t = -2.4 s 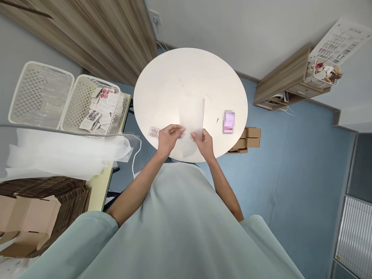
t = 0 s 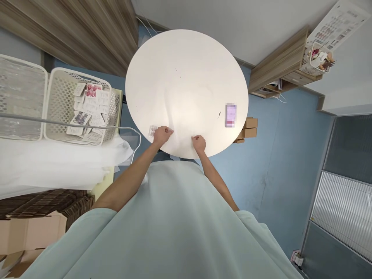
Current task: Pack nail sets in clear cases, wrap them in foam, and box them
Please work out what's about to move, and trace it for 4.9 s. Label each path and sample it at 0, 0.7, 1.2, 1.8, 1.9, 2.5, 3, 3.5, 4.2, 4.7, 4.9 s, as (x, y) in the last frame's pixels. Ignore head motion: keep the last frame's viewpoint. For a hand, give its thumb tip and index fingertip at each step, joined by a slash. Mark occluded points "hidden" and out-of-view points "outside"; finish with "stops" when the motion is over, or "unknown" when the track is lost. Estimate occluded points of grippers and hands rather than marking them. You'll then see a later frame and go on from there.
white foam sheet: (182, 124) (184, 125) (186, 124) (191, 124) (190, 124) (183, 119) (184, 120) (184, 121) (185, 125) stops
clear case with nail set: (153, 130) (159, 132) (181, 135) (186, 138) (186, 138) (184, 139) (183, 139) (183, 140) hidden hidden hidden
left hand: (173, 131)/(170, 133) (159, 140)/(162, 128) (178, 141)/(181, 130) (186, 143)/(187, 133) (186, 144)/(187, 133) (178, 137)/(178, 139) (177, 138)/(177, 139) (178, 137)/(175, 134) (184, 152)/(188, 138) (182, 149)/(185, 143) (182, 147)/(185, 141)
right hand: (192, 137)/(194, 138) (205, 140)/(204, 140) (204, 140)/(204, 139) (200, 139)/(200, 141) (195, 139)/(195, 140) (177, 139)/(177, 143) (189, 139)/(189, 139) (189, 140)/(189, 140) (188, 139)/(188, 142) (194, 146)/(187, 139) (193, 145)/(187, 139)

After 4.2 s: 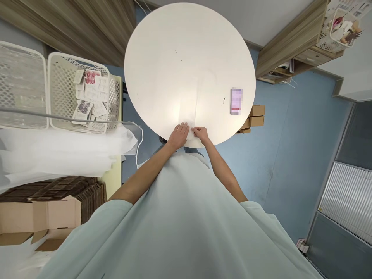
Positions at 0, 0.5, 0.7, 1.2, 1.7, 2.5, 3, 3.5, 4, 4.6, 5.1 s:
white foam sheet: (187, 112) (185, 111) (185, 111) (185, 108) (185, 108) (186, 122) (185, 117) (187, 116) (185, 125) (186, 120) (182, 120)
left hand: (187, 140)/(191, 126) (185, 137)/(189, 132) (185, 136)/(188, 130) (181, 125)/(178, 118) (179, 121)/(178, 112) (181, 142)/(184, 131) (182, 127)/(180, 132) (183, 122)/(183, 113) (184, 139)/(185, 127) (182, 126)/(180, 129) (181, 124)/(175, 124)
right hand: (192, 128)/(191, 131) (198, 134)/(190, 127) (197, 134)/(190, 127) (193, 123)/(192, 122) (193, 121)/(193, 118) (190, 141)/(188, 132) (191, 126)/(191, 128) (191, 122)/(188, 116) (188, 138)/(186, 129) (191, 124)/(192, 121) (190, 123)/(186, 118)

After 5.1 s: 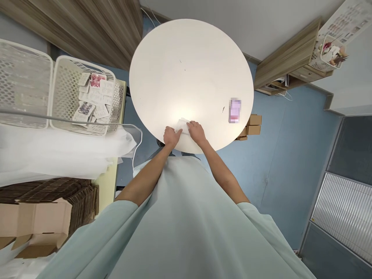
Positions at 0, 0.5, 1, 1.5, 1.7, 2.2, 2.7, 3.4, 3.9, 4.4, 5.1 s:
white foam sheet: (183, 126) (172, 124) (159, 126) stops
brown cardboard mailer box: (31, 227) (31, 227) (31, 227) (31, 227) (31, 227) (31, 227) (18, 226) (16, 230) outside outside (167, 151)
left hand: (181, 130)/(175, 129) (167, 131)/(168, 129) (151, 133)/(154, 129) (139, 144)/(141, 142) (135, 158)/(136, 156) (90, 190)/(88, 187) (78, 205)/(74, 200) (68, 208)/(78, 200) (46, 232)/(45, 216) outside (185, 160)/(199, 158)
right hand: (190, 129)/(186, 124) (175, 133)/(176, 126) (166, 134)/(166, 130) (165, 142)/(165, 141) (159, 148)/(160, 147) (131, 170)/(136, 166) (84, 207)/(89, 202) (89, 202)/(89, 202) (86, 204)/(89, 204) outside (198, 154)/(198, 143)

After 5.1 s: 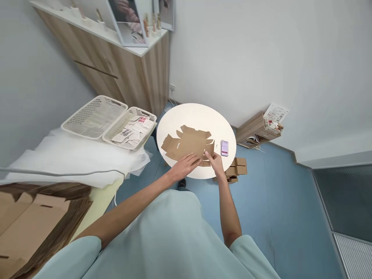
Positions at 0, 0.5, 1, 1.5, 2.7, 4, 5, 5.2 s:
brown cardboard mailer box: (188, 145) (197, 147) (196, 150) stops
left hand: (193, 164)/(203, 161) (197, 164)/(204, 161) (182, 167)/(187, 160) (185, 164)/(187, 158) (182, 157)/(182, 151) (185, 159)/(184, 157) (188, 163)/(189, 151) (188, 163)/(188, 151)
right hand: (205, 151)/(203, 151) (209, 156)/(207, 156) (210, 157)/(211, 155) (200, 153)/(201, 147) (196, 167)/(199, 151) (195, 168)/(198, 151) (195, 167)/(199, 151) (201, 160)/(206, 149)

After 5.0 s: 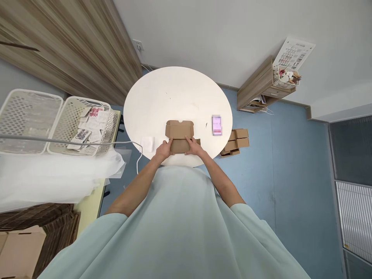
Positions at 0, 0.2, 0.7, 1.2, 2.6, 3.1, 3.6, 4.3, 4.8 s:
white foam sheet: (148, 144) (148, 144) (148, 144) (148, 144) (150, 143) (152, 141) (175, 143) (183, 146) (182, 146)
left hand: (174, 154)/(172, 138) (174, 153)/(172, 138) (174, 153)/(173, 138) (176, 154)/(173, 139) (154, 141)/(143, 141) (154, 145)/(147, 142) (176, 144)/(168, 145) (182, 151)/(180, 146) (172, 136)/(165, 131)
right hand: (182, 157)/(185, 136) (188, 147)/(192, 133) (202, 147)/(200, 148) (190, 145)/(191, 146) (196, 145)/(199, 149) (188, 143)/(190, 146) (181, 144)/(182, 143) (188, 147)/(188, 145) (194, 133)/(197, 130)

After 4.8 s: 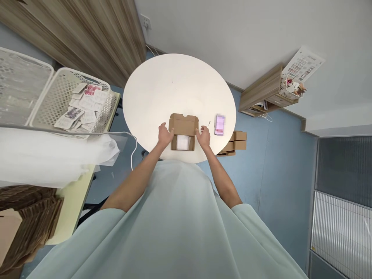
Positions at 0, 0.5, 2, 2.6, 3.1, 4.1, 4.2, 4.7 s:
brown cardboard mailer box: (184, 132) (183, 131) (184, 139) (184, 141) (184, 139) (187, 143) stops
left hand: (173, 130)/(166, 123) (177, 122)/(170, 114) (173, 149)/(176, 147) (172, 150)/(174, 145) (173, 146)/(173, 141) (175, 143)/(174, 141) stops
right hand: (196, 130)/(199, 127) (193, 123)/(197, 121) (194, 151)/(193, 148) (195, 151)/(192, 146) (195, 147)/(194, 144) (199, 145)/(197, 148) (198, 145)/(197, 148) (199, 145)/(198, 143)

